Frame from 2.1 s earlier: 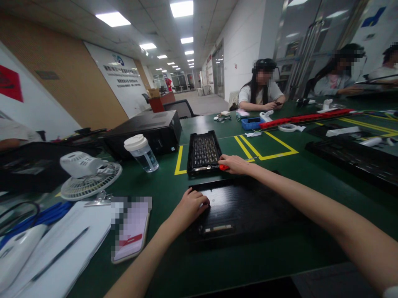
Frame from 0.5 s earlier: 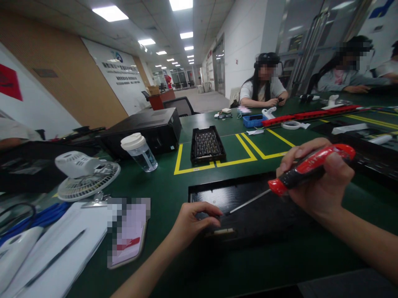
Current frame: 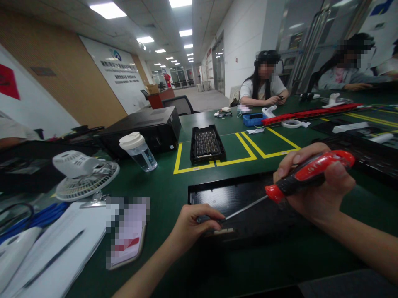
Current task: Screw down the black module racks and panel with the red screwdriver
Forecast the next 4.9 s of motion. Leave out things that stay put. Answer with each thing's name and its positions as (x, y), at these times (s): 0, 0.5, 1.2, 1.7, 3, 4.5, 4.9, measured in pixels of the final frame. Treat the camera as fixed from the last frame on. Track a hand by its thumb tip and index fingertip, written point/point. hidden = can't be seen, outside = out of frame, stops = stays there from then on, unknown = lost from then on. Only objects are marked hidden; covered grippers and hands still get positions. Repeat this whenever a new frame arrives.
red and black screwdriver: (289, 186) (288, 186) (277, 180) (273, 178) (241, 203) (241, 203) (240, 199)
left hand: (206, 221)/(207, 216) (207, 222)/(208, 217) (204, 213)/(208, 208) (200, 212)/(202, 192) (175, 193)/(176, 181) (177, 193)/(178, 182) (177, 193)/(179, 183)
right hand: (319, 158)/(290, 160) (318, 161)/(287, 161) (281, 165)/(287, 145) (284, 159)/(288, 144) (229, 199)/(225, 177) (222, 212)/(217, 185) (209, 198)/(214, 182)

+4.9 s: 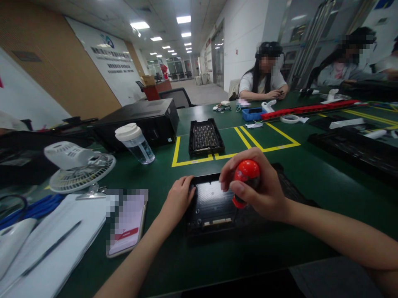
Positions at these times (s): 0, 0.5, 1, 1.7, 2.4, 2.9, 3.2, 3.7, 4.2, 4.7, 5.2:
right hand: (213, 182)/(217, 167) (227, 181)/(213, 163) (232, 180)/(222, 163) (232, 172)/(217, 151) (230, 183)/(225, 159) (218, 196)/(233, 164) (217, 195)/(228, 160) (234, 173)/(216, 155) (231, 181)/(220, 158) (223, 190)/(226, 162) (216, 194)/(229, 162)

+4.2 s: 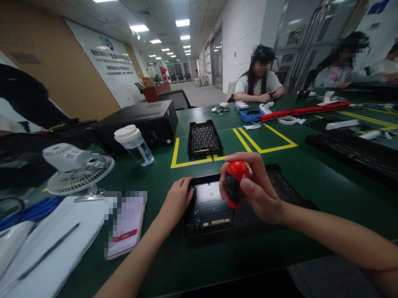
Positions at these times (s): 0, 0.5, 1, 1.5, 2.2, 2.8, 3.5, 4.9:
red and black screwdriver: (236, 183) (238, 183) (238, 182) (236, 181) (237, 184) (242, 185) (243, 184) (245, 189)
right hand: (226, 180)/(215, 158) (219, 188)/(221, 162) (212, 193)/(224, 162) (229, 171)/(207, 150) (226, 181)/(215, 160) (218, 193)/(228, 167) (214, 201)/(227, 161) (215, 206)/(228, 170)

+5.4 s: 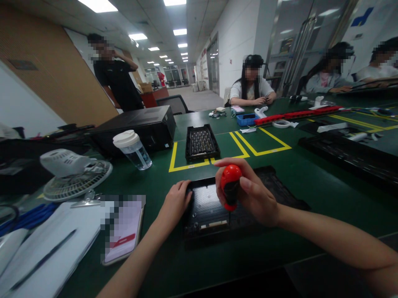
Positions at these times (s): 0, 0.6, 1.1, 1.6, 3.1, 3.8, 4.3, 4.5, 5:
red and black screwdriver: (231, 186) (235, 188) (237, 188) (231, 189) (235, 186) (238, 189) (238, 189) (240, 189) (234, 189)
right hand: (224, 176)/(202, 161) (214, 197)/(219, 171) (208, 204)/(218, 168) (223, 184)/(204, 168) (228, 173)/(205, 164) (221, 190)/(218, 169) (210, 204)/(225, 171) (207, 214)/(225, 172) (223, 179)/(204, 169)

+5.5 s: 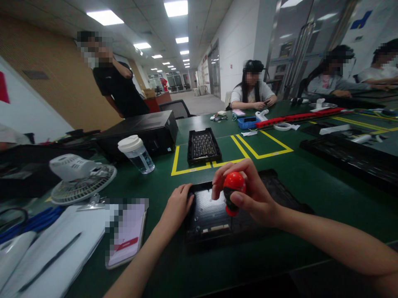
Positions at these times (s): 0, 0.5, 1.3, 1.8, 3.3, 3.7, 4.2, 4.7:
right hand: (215, 197)/(214, 176) (208, 204)/(221, 173) (219, 187)/(209, 174) (209, 192)/(216, 167) (227, 182)/(204, 173) (223, 184)/(212, 170) (209, 201)/(220, 176) (226, 177)/(207, 170)

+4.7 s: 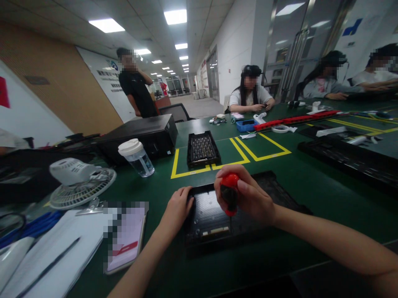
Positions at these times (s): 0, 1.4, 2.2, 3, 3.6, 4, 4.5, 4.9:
right hand: (222, 178)/(205, 172) (222, 182)/(209, 171) (211, 195)/(215, 171) (213, 195)/(210, 175) (220, 190)/(204, 169) (218, 185)/(202, 175) (214, 201)/(214, 178) (209, 209)/(215, 176)

